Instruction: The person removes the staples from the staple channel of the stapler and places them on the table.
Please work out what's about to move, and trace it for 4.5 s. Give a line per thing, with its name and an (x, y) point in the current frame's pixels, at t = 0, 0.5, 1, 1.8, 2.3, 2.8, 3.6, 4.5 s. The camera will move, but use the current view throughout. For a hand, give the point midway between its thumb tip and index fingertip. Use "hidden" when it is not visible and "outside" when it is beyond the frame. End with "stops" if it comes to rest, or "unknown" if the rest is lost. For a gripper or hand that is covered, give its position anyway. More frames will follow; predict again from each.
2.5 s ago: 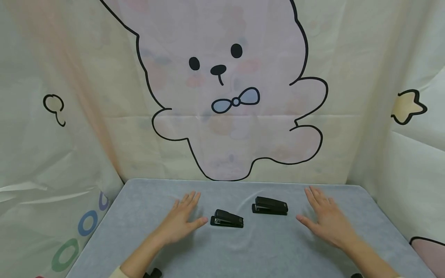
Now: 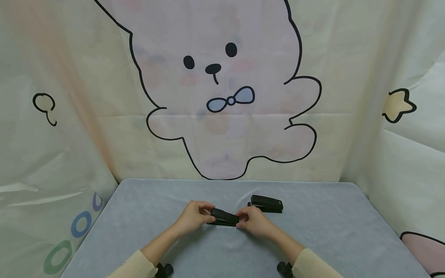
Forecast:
black stapler: (223, 219) (226, 223) (234, 231) (243, 238) stops
left hand: (219, 216) (221, 219) (229, 228) (238, 238) (236, 239) (227, 237) (231, 244) (230, 244)
right hand: (238, 225) (241, 229) (250, 238) (260, 245) (259, 245) (250, 239) (240, 239) (247, 236)

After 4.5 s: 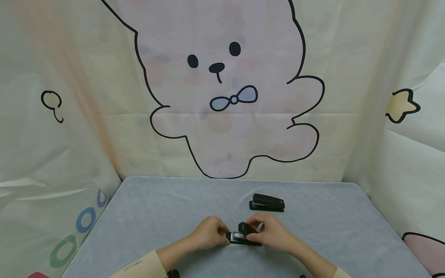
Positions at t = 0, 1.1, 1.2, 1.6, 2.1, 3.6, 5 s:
black stapler: (244, 237) (246, 238) (246, 238) (250, 239) (256, 239) (248, 239) (239, 241)
right hand: (248, 234) (262, 231) (264, 232) (275, 233) (285, 242) (255, 235) (243, 239)

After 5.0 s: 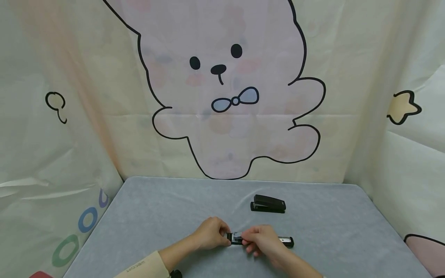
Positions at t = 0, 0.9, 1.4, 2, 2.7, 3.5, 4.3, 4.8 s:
black stapler: (241, 242) (244, 241) (255, 241) stops
silver strip of staples: (238, 235) (242, 230) (260, 225) (290, 223) (311, 234) (316, 238) stops
right hand: (244, 240) (249, 234) (267, 229) (297, 226) (319, 238) (325, 241) (318, 228) (302, 239)

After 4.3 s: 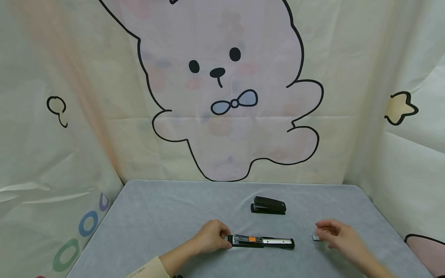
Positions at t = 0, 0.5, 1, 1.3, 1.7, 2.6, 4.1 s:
black stapler: (259, 242) (259, 243) (259, 243) (259, 243) (260, 243) (253, 242) (222, 235)
left hand: (234, 246) (234, 246) (234, 246) (233, 246) (233, 246) (227, 244) (200, 236)
right hand: (319, 229) (303, 241) (293, 248) (290, 248) (289, 249) (281, 250) (248, 243)

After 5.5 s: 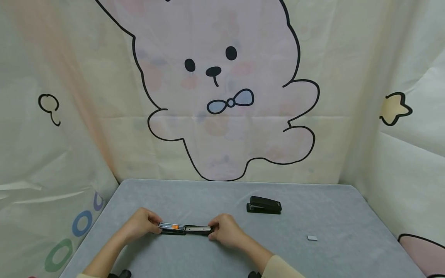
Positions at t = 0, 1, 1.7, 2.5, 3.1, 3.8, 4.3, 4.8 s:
black stapler: (264, 205) (264, 205) (264, 205) (264, 205) (265, 205) (265, 206) (263, 209) (261, 215)
left hand: (163, 232) (179, 214) (225, 205) (246, 201) (255, 205) (256, 204) (254, 206) (251, 214)
right hand: (211, 236) (241, 218) (275, 215) (284, 208) (282, 210) (281, 208) (279, 213) (277, 219)

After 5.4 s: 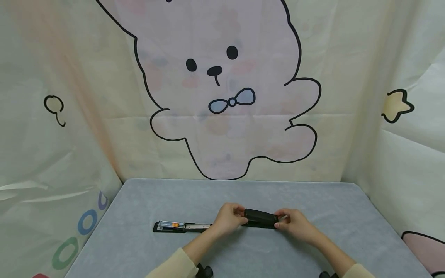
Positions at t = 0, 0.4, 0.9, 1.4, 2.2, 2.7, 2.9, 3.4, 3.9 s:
black stapler: (261, 219) (259, 224) (258, 231) (256, 235) (253, 238) (251, 238) stops
left hand: (251, 218) (249, 224) (247, 231) (245, 237) (240, 241) (240, 243) stops
right hand: (277, 224) (276, 229) (276, 236) (275, 241) (268, 236) (252, 234) (248, 235) stops

